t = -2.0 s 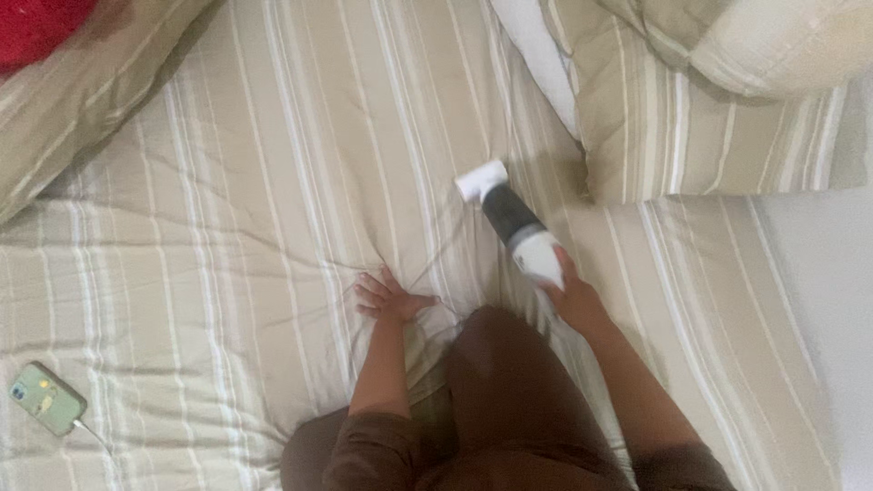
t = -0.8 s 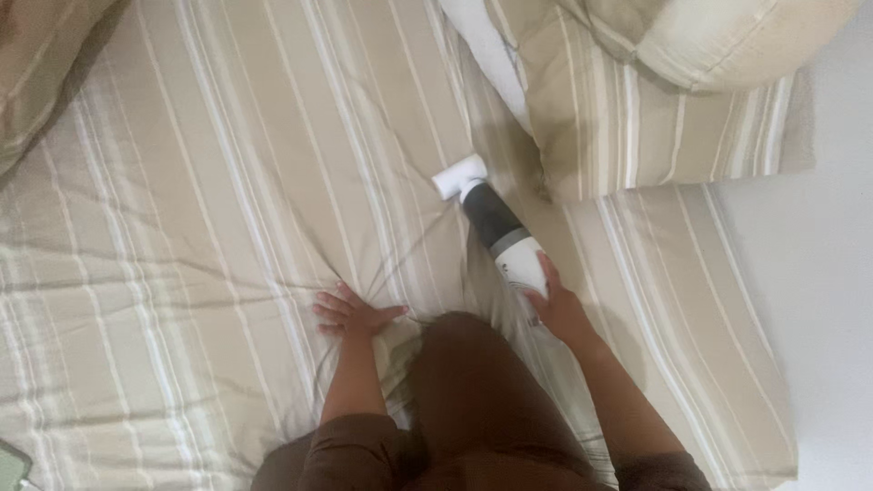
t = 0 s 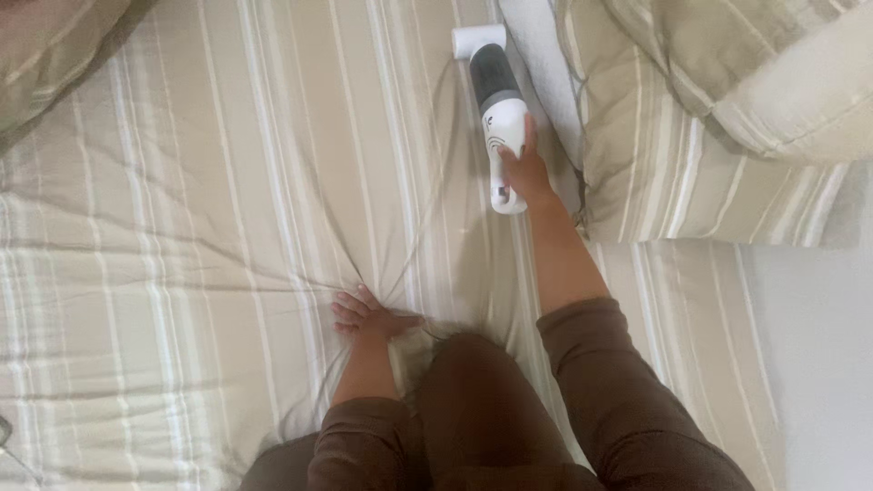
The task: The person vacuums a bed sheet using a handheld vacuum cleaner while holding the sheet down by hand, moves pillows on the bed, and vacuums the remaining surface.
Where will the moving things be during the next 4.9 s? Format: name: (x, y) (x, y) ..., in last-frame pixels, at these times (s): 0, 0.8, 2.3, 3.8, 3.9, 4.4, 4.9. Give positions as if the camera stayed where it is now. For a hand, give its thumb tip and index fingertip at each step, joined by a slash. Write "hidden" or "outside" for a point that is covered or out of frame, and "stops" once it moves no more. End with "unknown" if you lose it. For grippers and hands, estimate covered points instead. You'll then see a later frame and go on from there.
white and gray handheld vacuum cleaner: (499, 109) (548, 294) (427, 202) (331, 37) outside outside (363, 57)
left hand: (422, 320)/(354, 286) (423, 319)/(355, 283) (284, 210)/(218, 205) (283, 193)/(208, 203) (282, 192)/(204, 200) (286, 192)/(207, 203) (295, 214)/(220, 218)
right hand: (502, 154)/(532, 116) (560, 351)/(587, 310) (447, 247)/(467, 210) (348, 82)/(370, 47) (335, 45)/(354, 7) outside (376, 99)/(402, 65)

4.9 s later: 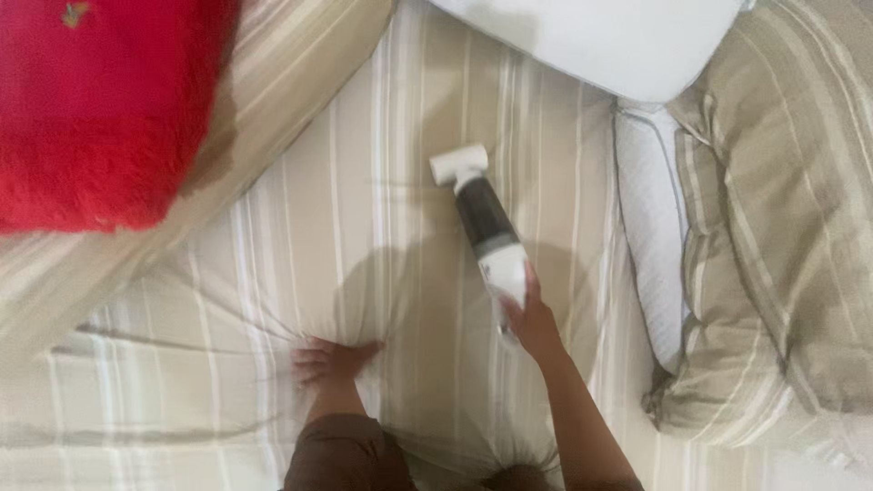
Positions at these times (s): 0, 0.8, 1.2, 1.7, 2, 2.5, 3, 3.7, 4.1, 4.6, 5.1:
white and gray handheld vacuum cleaner: (494, 245) (472, 137) (504, 286) (530, 299) (528, 191) (546, 322) (564, 309) (574, 237) (587, 368) (597, 180) (591, 178)
left hand: (380, 343)/(305, 340) (382, 339)/(307, 335) (382, 345)/(301, 342) (469, 380)/(427, 313) (467, 372)/(423, 310) (469, 374)/(426, 311) (462, 347)/(425, 310) (458, 342)/(421, 307) stops
right hand: (505, 298)/(532, 264) (469, 179)/(503, 145) (503, 335)/(535, 305) (528, 346)/(558, 317) (520, 230)/(556, 202) (543, 367)/(575, 341) (558, 358)/(593, 334) (567, 281)/(604, 253) (585, 420)/(616, 394) (587, 221)/(626, 196) (582, 213)/(619, 188)

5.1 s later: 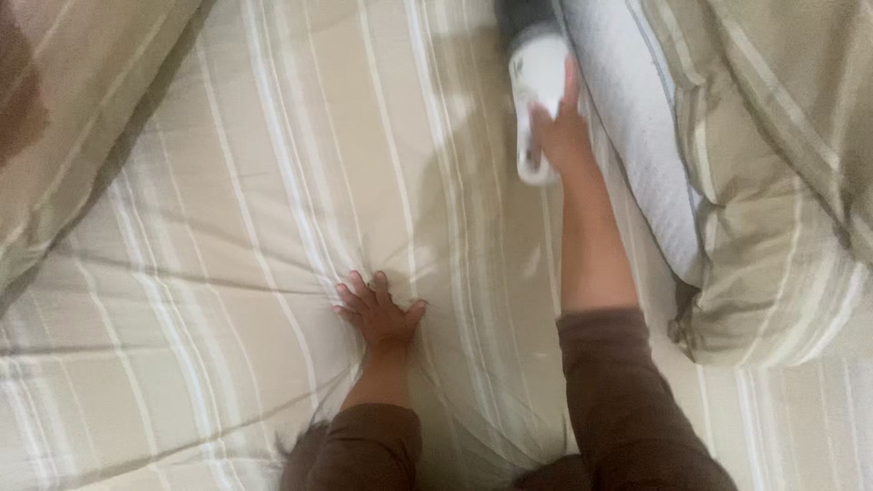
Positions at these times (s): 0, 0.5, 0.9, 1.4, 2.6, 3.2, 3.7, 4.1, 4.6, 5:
white and gray handheld vacuum cleaner: (536, 57) (518, 237) (470, 71) (459, 120) (357, 210) (377, 359) (230, 215) (298, 266) (425, 406) (266, 298)
left hand: (423, 303)/(377, 273) (424, 301)/(376, 269) (427, 302)/(381, 269) (428, 301)/(384, 267) (303, 410)/(228, 374) (301, 414)/(225, 372) (303, 411)/(233, 367) stops
right hand: (537, 107)/(575, 60) (524, 301)/(560, 261) (480, 125)/(513, 77) (471, 182)/(504, 137) (372, 263)/(400, 211) (401, 418)/(422, 365) (263, 269)/(276, 210) (335, 322)/(350, 267) (451, 468)/(465, 412) (303, 347)/(313, 292)

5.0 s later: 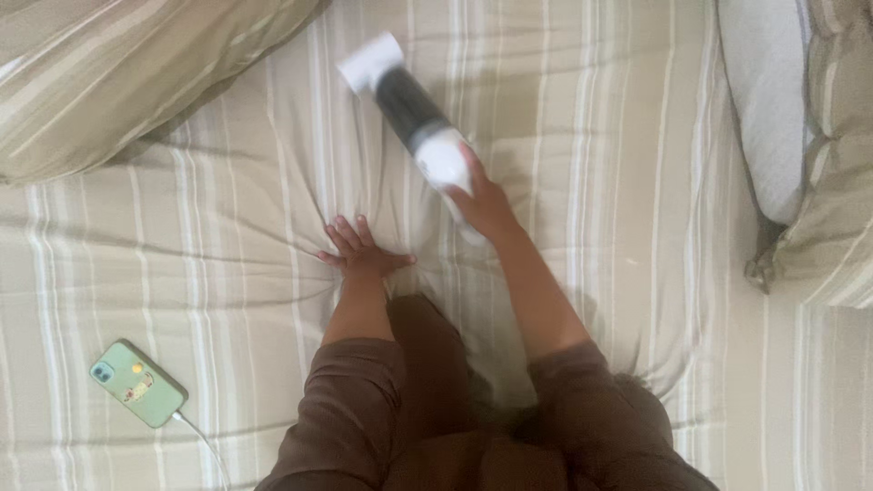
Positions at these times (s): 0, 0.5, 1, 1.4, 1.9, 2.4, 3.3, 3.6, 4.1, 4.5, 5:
white and gray handheld vacuum cleaner: (428, 139) (490, 198) (582, 267) (555, 112) (588, 242) (615, 262) (681, 309) (719, 385) (697, 214) (694, 212) (730, 398)
left hand: (414, 261)/(357, 217) (416, 261)/(357, 215) (418, 260)/(354, 213) (418, 259)/(354, 213) (417, 259)/(352, 214) (467, 251)/(444, 215) (513, 268)/(506, 260) (509, 278)/(499, 274) (504, 279)/(495, 267) stops
right hand: (447, 189)/(465, 145) (510, 248)/(528, 204) (593, 318)/(618, 282) (544, 162)/(584, 129) (588, 294)/(623, 260) (616, 313)/(647, 277) (666, 356)/(706, 330) (712, 436)/(744, 409) (674, 255)/(716, 236) (672, 251)/(717, 232) (718, 445)/(755, 426)

